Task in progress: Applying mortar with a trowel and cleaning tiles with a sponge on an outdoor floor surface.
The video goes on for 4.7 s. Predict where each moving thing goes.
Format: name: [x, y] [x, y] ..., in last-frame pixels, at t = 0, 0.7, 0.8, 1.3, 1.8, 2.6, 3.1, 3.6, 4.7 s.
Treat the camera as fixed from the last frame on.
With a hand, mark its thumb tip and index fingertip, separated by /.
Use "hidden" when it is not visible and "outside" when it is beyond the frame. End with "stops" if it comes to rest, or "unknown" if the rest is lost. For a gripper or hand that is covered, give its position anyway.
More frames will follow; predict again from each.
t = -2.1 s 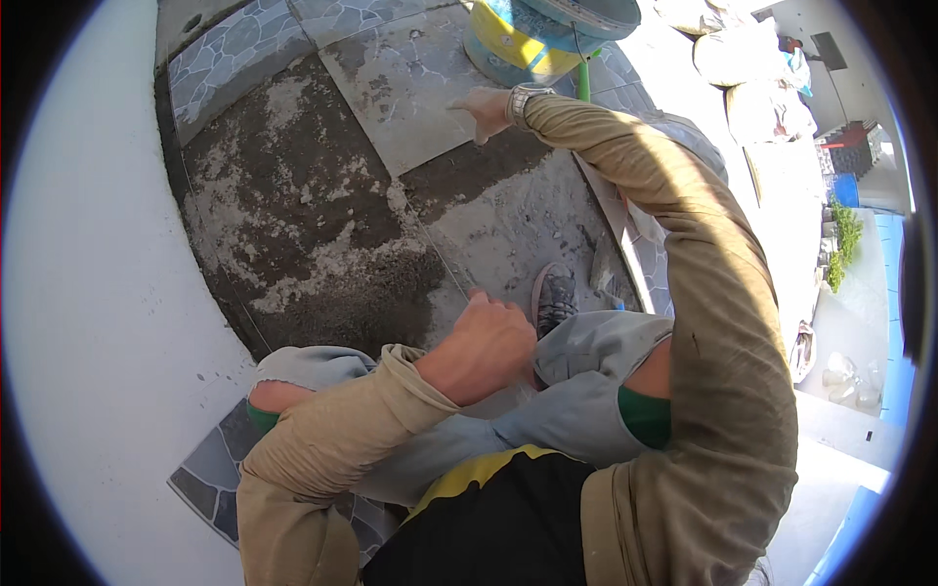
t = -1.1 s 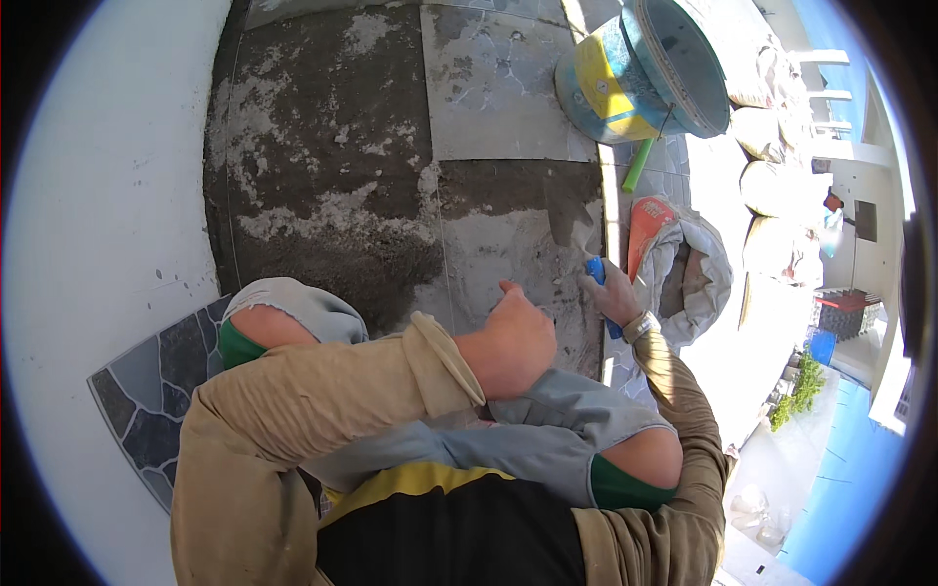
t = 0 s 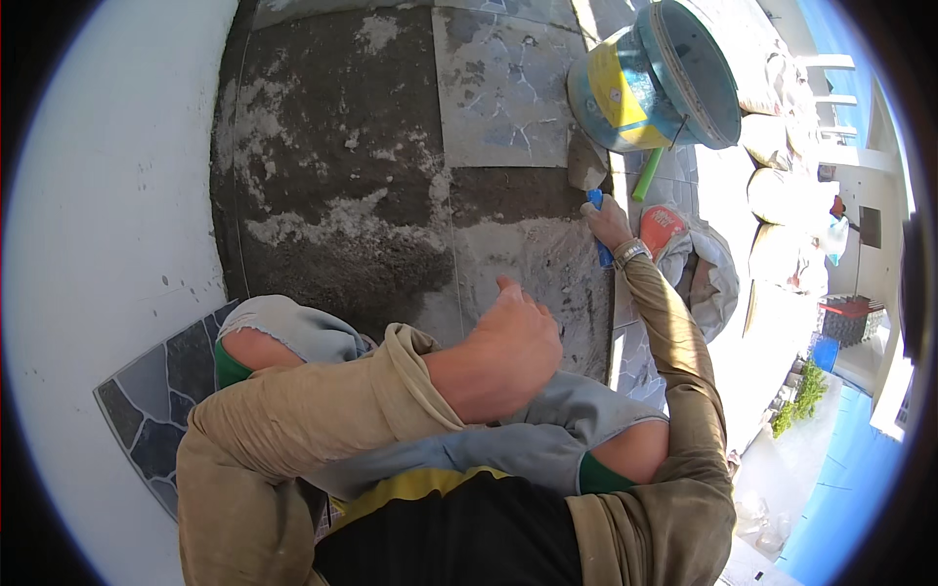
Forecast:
blue-handled trowel: [591, 180] [453, 196] [485, 174] [488, 219] [492, 213] [563, 112] [537, 32] [461, 9] [540, 34]
left hand: [514, 368]/[521, 343] [527, 396]/[537, 366] [532, 401]/[542, 373] [525, 406]/[532, 385] [515, 407]/[524, 379] [471, 366]/[471, 359] [499, 295]/[496, 289] [468, 287]/[470, 279] [491, 304]/[494, 291]
right hand: [585, 204]/[597, 207] [493, 227]/[506, 214] [508, 217]/[522, 205] [537, 247]/[547, 233] [536, 243]/[543, 225] [553, 141]/[560, 149] [521, 63]/[536, 69] [460, 40]/[474, 41] [541, 73]/[549, 69]

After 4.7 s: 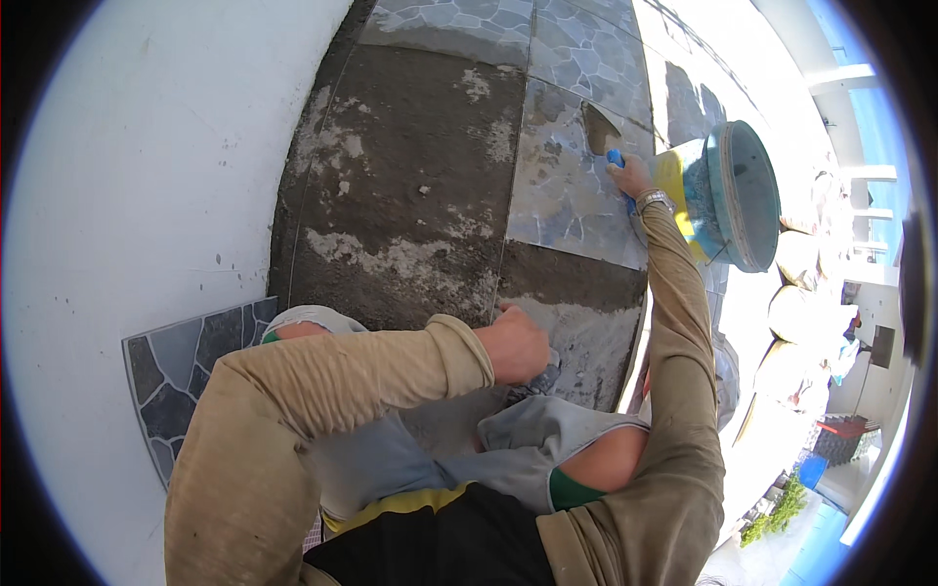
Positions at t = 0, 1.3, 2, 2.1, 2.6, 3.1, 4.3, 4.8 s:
blue-handled trowel: [608, 145] [567, 192] [552, 247] [596, 247] [536, 140] [506, 88] [384, 42] [370, 47]
left hand: [509, 373]/[513, 362] [496, 387]/[493, 383] [493, 398]/[490, 395] [499, 396]/[499, 392] [548, 392]/[548, 389] [563, 387]/[565, 371] [587, 375]/[590, 357] [582, 371]/[583, 353]
right hand: [595, 166]/[602, 163] [572, 228]/[578, 222] [564, 292]/[567, 272] [586, 285]/[591, 268] [539, 168]/[546, 168] [524, 104]/[532, 105] [383, 57]/[395, 59] [377, 59]/[384, 51]

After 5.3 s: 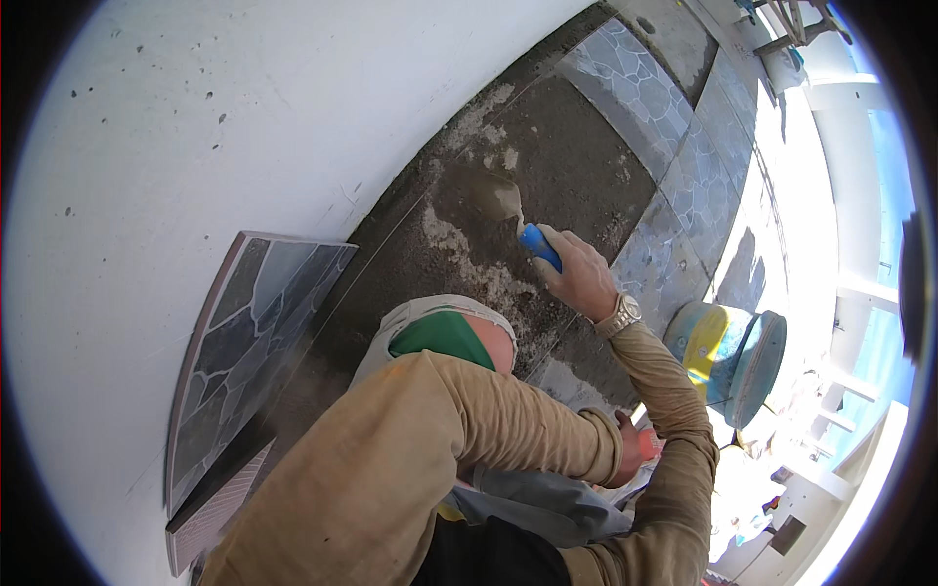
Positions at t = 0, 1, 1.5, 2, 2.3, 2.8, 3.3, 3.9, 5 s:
blue-handled trowel: [510, 211] [628, 279] [634, 433] [539, 512] [556, 503] stops
open white and red cement sack: [701, 489] [701, 489] [701, 489] [701, 489] [701, 489] [701, 489] [647, 500] [641, 520] [641, 520]
left hand: [585, 465]/[590, 445] [556, 493]/[561, 482] [548, 477]/[560, 471] [564, 424]/[578, 422] [571, 391]/[583, 380] [564, 340]/[566, 335] [576, 333]/[578, 329] [581, 336]/[587, 328] [735, 369]/[733, 366]
right hand: [545, 261]/[545, 227] [603, 358]/[621, 337] [610, 458]/[619, 453] [521, 507]/[517, 511] [532, 498]/[532, 497] [604, 491]/[583, 472] [568, 519]/[569, 517] [620, 569]/[613, 570] [647, 408]/[655, 410]

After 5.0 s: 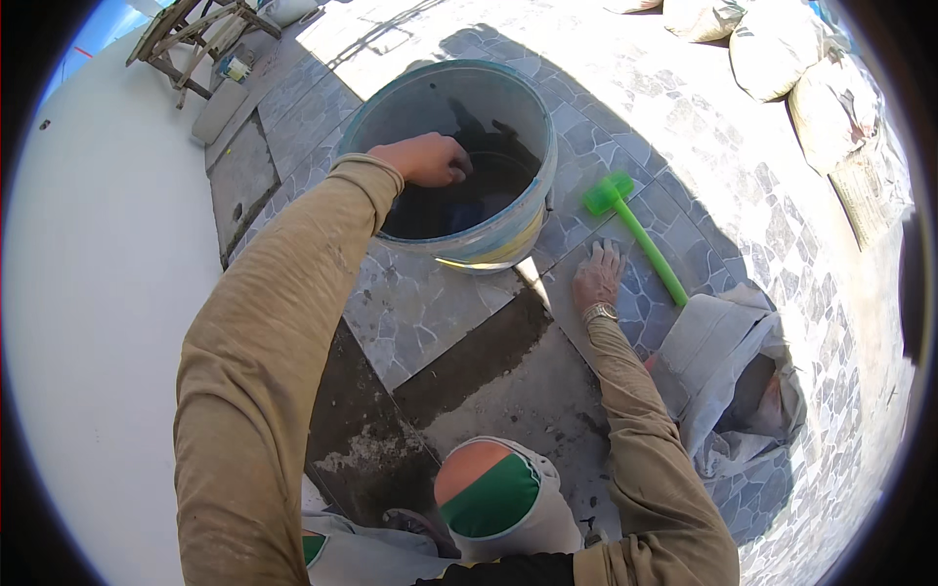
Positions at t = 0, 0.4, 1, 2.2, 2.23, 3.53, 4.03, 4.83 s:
blue sponge: hidden hidden [495, 202] [310, 313] [310, 306] [340, 174] [308, 229] [276, 297]
left hand: [466, 171]/[477, 161] [505, 240]/[507, 214] [506, 206]/[504, 188] [322, 302]/[320, 303] [317, 294]/[316, 296] [347, 170]/[354, 141] [516, 168]/[512, 134] [257, 262]/[304, 273]

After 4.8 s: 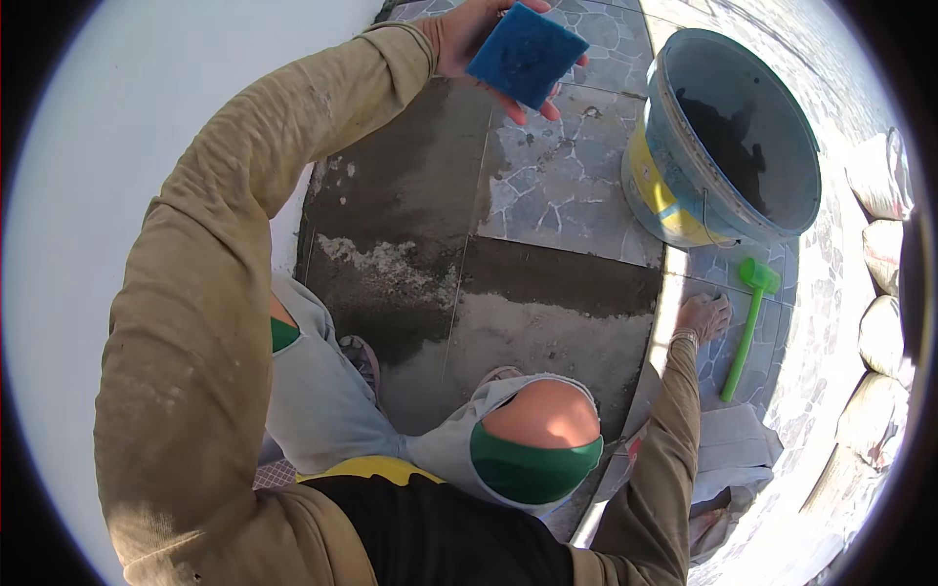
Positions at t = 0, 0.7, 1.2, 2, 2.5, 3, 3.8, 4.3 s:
blue sponge: [526, 56] [341, 206] [330, 183] [423, 98] [592, 2] [624, 12] [671, 33] [364, 174]
left hand: [556, 11]/[576, 69] [354, 193]/[348, 189] [343, 188]/[339, 184] [364, 177]/[352, 186] [604, 10]/outside [687, 173]/[707, 152] outside/[700, 34] [385, 160]/[384, 169]
right hand: [708, 296]/[722, 294] [717, 296]/[730, 295] [724, 305]/[738, 304] [714, 301]/[729, 299] [706, 300]/[723, 299] [701, 289]/[722, 287] [702, 296]/[720, 294] [718, 302]/[731, 300]

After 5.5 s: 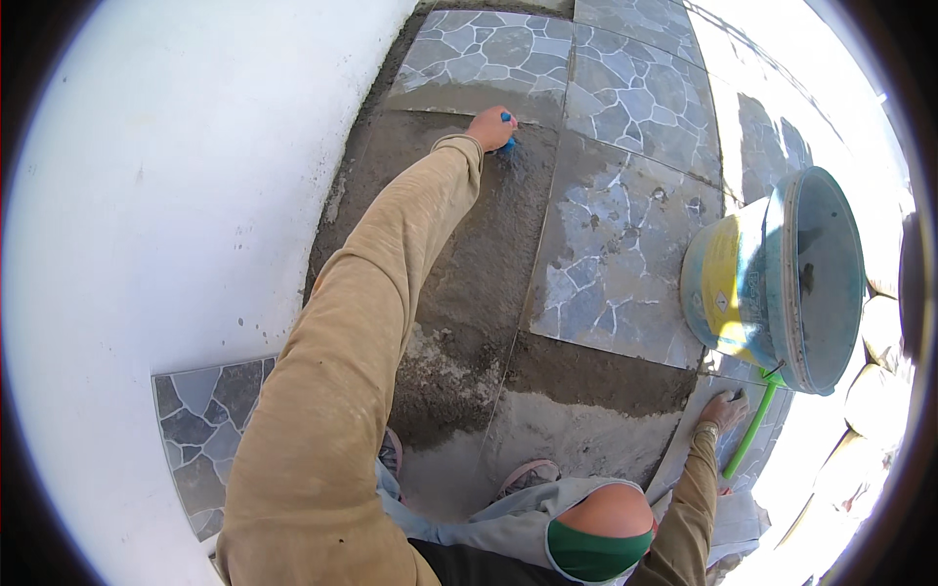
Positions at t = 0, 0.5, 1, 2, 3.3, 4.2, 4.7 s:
blue-handled trowel: [611, 568] [611, 568] [611, 568] [611, 568] [509, 177] [481, 317] [414, 212]
blue sponge: [506, 135] [407, 163] [390, 169] [348, 184] [387, 174] [398, 167] [381, 179]
left hand: [510, 124]/[511, 122] [425, 148]/[412, 163] [343, 189]/[328, 198] [383, 159]/[370, 165] [369, 143]/[384, 159] [382, 133]/[404, 142] [352, 149]/[375, 157]
right hand: [732, 393]/[745, 390] [736, 403]/[747, 402] [733, 392]/[744, 391] [672, 472]/[672, 474] [568, 189]/[590, 199] [537, 352]/[562, 345] [497, 206]/[521, 223]

